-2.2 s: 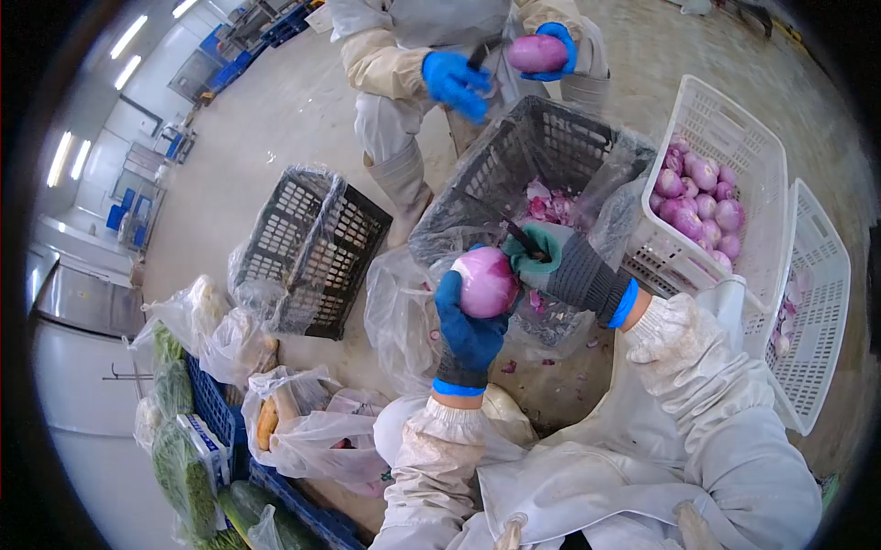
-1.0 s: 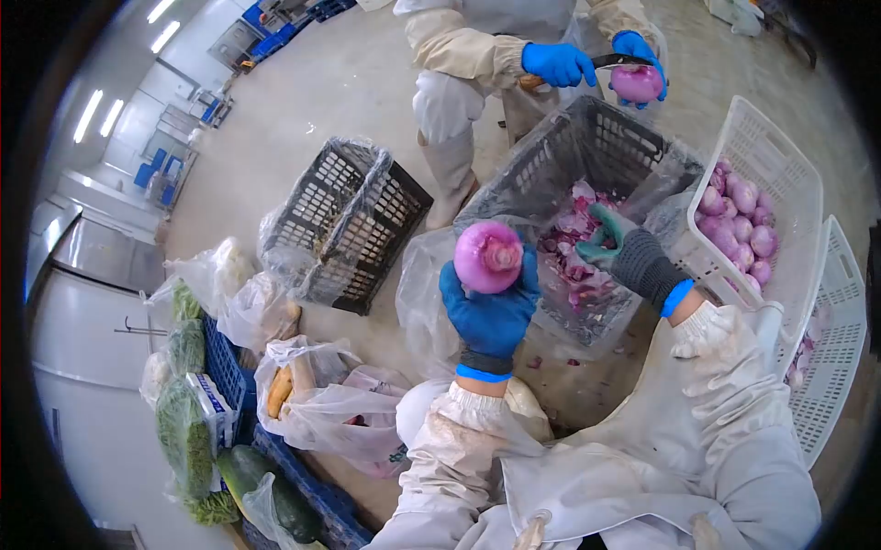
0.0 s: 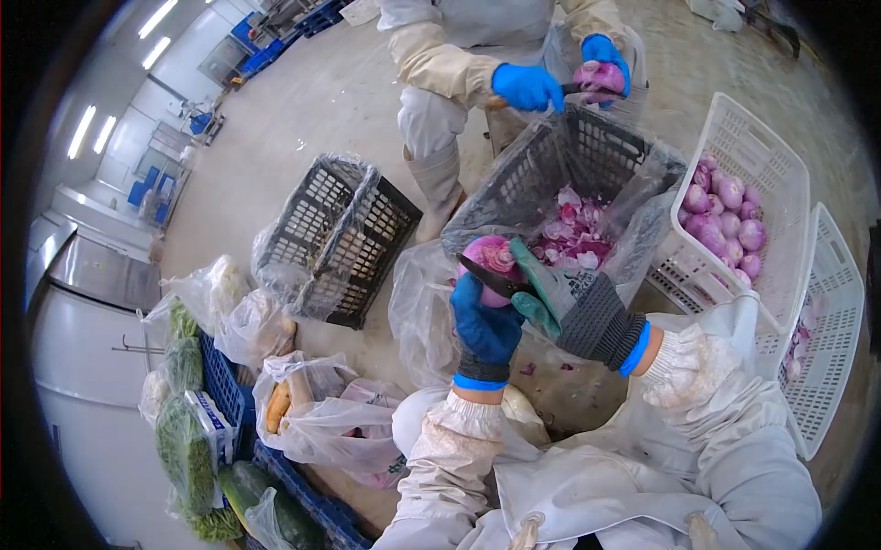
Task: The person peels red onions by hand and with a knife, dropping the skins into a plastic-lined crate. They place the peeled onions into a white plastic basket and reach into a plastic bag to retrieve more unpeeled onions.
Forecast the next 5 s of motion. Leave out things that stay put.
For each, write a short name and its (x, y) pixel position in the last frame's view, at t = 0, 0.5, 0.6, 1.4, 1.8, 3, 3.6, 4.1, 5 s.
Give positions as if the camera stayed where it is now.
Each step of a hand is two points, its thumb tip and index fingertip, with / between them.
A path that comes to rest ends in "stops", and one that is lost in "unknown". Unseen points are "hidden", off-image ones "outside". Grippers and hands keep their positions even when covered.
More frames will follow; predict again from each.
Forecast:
red onion: (491, 269) (496, 273) (477, 272) (494, 274) (491, 273) (501, 271) (503, 277) (481, 268) (464, 313)
knife with dark blade and wooden handle: (513, 290) (516, 284) (519, 282) (523, 269) (545, 264) (522, 287) (574, 297) (578, 308) (492, 339)
left hand: (466, 277)/(488, 246) (479, 284)/(491, 251) (464, 281)/(474, 247) (466, 286)/(483, 249) (453, 281)/(485, 247) (509, 277)/(487, 247) (477, 287)/(486, 250) (447, 274)/(472, 243) (436, 332)/(452, 277)
right hand: (519, 301)/(520, 240) (523, 297)/(525, 235) (527, 297)/(529, 238) (532, 282)/(533, 235) (545, 281)/(540, 238) (528, 304)/(537, 242) (547, 270)/(542, 275) (581, 329)/(583, 289) (494, 359)/(516, 296)

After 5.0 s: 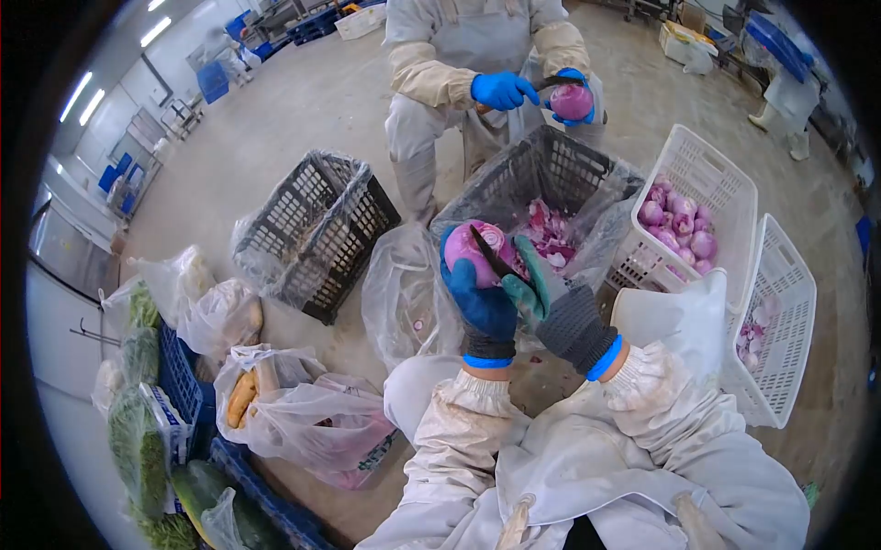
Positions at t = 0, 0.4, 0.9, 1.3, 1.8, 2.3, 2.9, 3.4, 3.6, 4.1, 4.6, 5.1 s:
red onion: (479, 254) (469, 257) (472, 260) (480, 255) (487, 255) (489, 264) (499, 252) (490, 259) (490, 254) (488, 255) stops
knife with dark blade and wooden handle: (505, 271) (504, 255) (567, 249) (502, 262) (510, 256) (516, 259) (554, 263) (590, 265) (555, 266) (510, 259) (578, 268) (571, 255)
left hand: (457, 265)/(467, 228) (442, 263)/(475, 230) (428, 263)/(474, 235) (435, 255)/(484, 229) (445, 257)/(486, 230) (439, 251)/(493, 232) (449, 250)/(497, 230) (444, 247)/(500, 228) stops
right hand: (508, 287)/(524, 237) (496, 261)/(494, 232) (547, 209)/(536, 226) (505, 275)/(507, 227) (515, 272)/(510, 220) (518, 272)/(502, 225) (549, 238)/(527, 238) (571, 228)/(557, 239) (534, 254)/(528, 237) (516, 273)/(512, 222) (566, 263)/(558, 258) (569, 234)/(548, 258)

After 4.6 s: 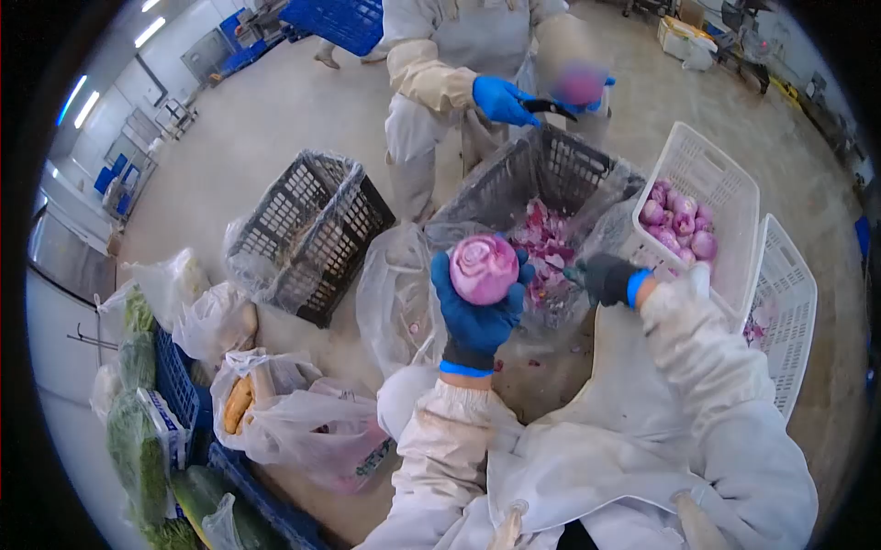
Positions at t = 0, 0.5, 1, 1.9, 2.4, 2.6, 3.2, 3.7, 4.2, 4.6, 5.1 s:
red onion: (483, 269) (478, 268) (488, 261) (485, 270) (492, 274) (501, 275) (489, 277) (488, 271) (485, 264) (485, 262) (490, 269)
knife with dark blade and wooden handle: (578, 275) (571, 264) (533, 275) (507, 290) (513, 288) (511, 275) (516, 292) (511, 275) (573, 284) (523, 280) (513, 282)
right hand: (566, 270)/(557, 264) (570, 242)/(548, 267) (541, 291)/(531, 251) (521, 304)/(512, 234) (522, 299)/(517, 242) (515, 288)/(511, 237) (525, 302)/(511, 246) (517, 291)/(506, 239) (551, 250)/(541, 240) (531, 293)/(522, 239) (524, 293)/(512, 233)

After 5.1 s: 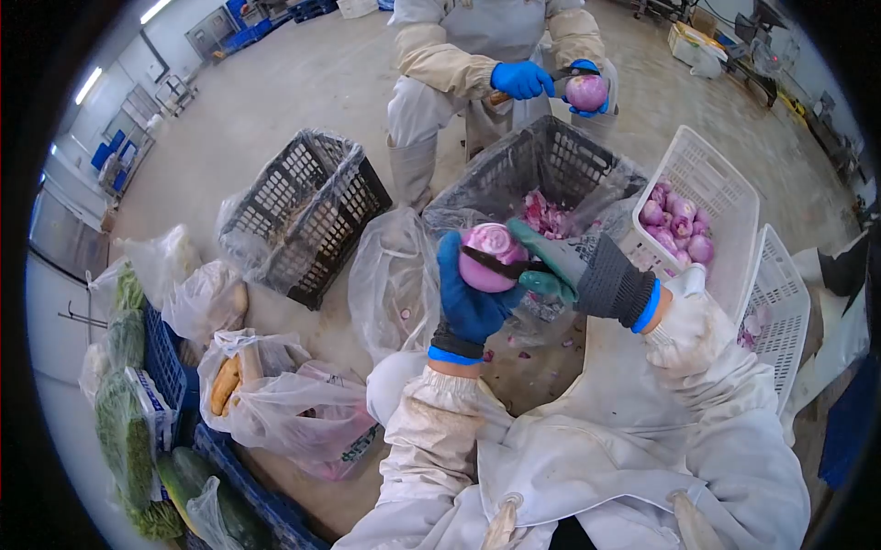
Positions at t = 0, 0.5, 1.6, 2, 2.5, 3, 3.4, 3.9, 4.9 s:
knife with dark blade and wooden handle: (515, 271) (524, 267) (520, 262) (522, 268) (555, 253) (567, 266) (518, 270) (516, 264) (583, 260)
left hand: (440, 238)/(499, 225) (460, 236)/(523, 237) (438, 242)/(489, 223) (445, 238)/(505, 228) (450, 237)/(522, 236) (443, 239)/(504, 225) (439, 242)/(492, 221) (444, 249)/(490, 225) (450, 241)/(512, 226)
right hand: (526, 283)/(517, 221) (534, 288)/(508, 235) (527, 277)/(517, 219) (534, 281)/(521, 220) (544, 260)/(514, 232) (549, 264)/(538, 226) (526, 285)/(520, 228) (526, 275)/(518, 210) (573, 232)/(558, 229)

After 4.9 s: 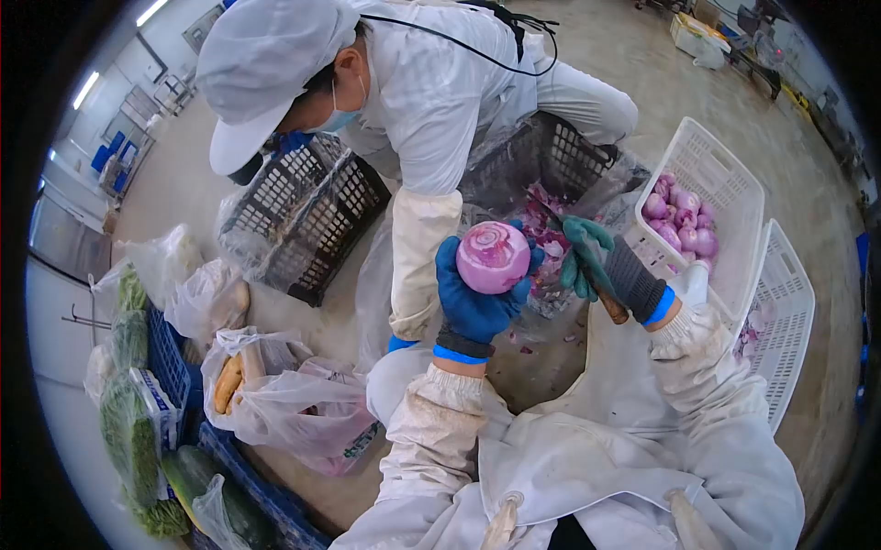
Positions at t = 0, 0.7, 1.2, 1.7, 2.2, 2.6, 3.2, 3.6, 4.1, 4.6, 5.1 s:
red onion: (493, 257) (515, 248) (505, 251) (496, 255) (475, 248) (476, 248) (493, 257) (523, 273) (531, 290) (542, 306) (677, 296)
knife with dark blade and wooden handle: (582, 258) (570, 259) (586, 254) (559, 260) (526, 279) (527, 272) (564, 283) (560, 257) (554, 262) (569, 275) (728, 273)
left hand: (445, 240)/(508, 224) (486, 243)/(500, 214) (469, 242)/(494, 223) (462, 243)/(488, 225) (442, 246)/(455, 224) (464, 246)/(449, 222) (456, 246)/(472, 225) (479, 246)/(509, 235) (522, 292)/(518, 255) (533, 307)/(541, 273) (672, 264)/(676, 253)
right hand: (571, 230)/(556, 225) (538, 263)/(542, 224) (554, 251)/(561, 229) (529, 258)/(526, 237) (539, 306)/(536, 273) (539, 297)/(538, 268) (551, 274)/(543, 263) (533, 274)/(535, 222) (551, 299)/(527, 245) (563, 299)/(546, 272) (706, 292)/(700, 267)

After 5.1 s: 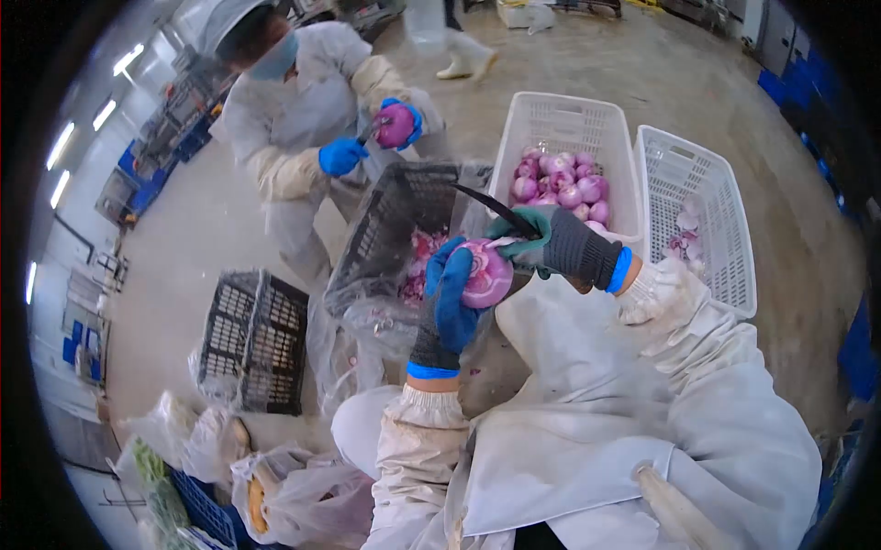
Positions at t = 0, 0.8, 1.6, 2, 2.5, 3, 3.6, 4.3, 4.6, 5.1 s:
red onion: (482, 274) (639, 202) (695, 220) (685, 211) (674, 211) (691, 219) (691, 215) (686, 215) stops
knife with dark blade and wooden handle: (520, 224) (678, 210) (717, 226) (710, 221) (695, 221) (707, 212) (716, 222) (715, 218) (712, 218) (713, 225)
left hand: (456, 254)/(471, 239) (627, 181)/(630, 180) (700, 207)/(692, 204) (681, 197)/(685, 200) (667, 194)/(675, 198) (694, 213)/(688, 204) (695, 219)/(684, 192) (688, 207)/(681, 198) (694, 227)/(686, 203) (697, 225)/(684, 201)
right hand: (500, 255)/(493, 237) (667, 203)/(653, 200) (709, 230)/(701, 211) (699, 223)/(693, 205) (684, 222)/(682, 203) (703, 228)/(698, 205) (703, 226)/(701, 208) (702, 220)/(699, 200) (703, 226)/(695, 201) (700, 230)/(694, 212)

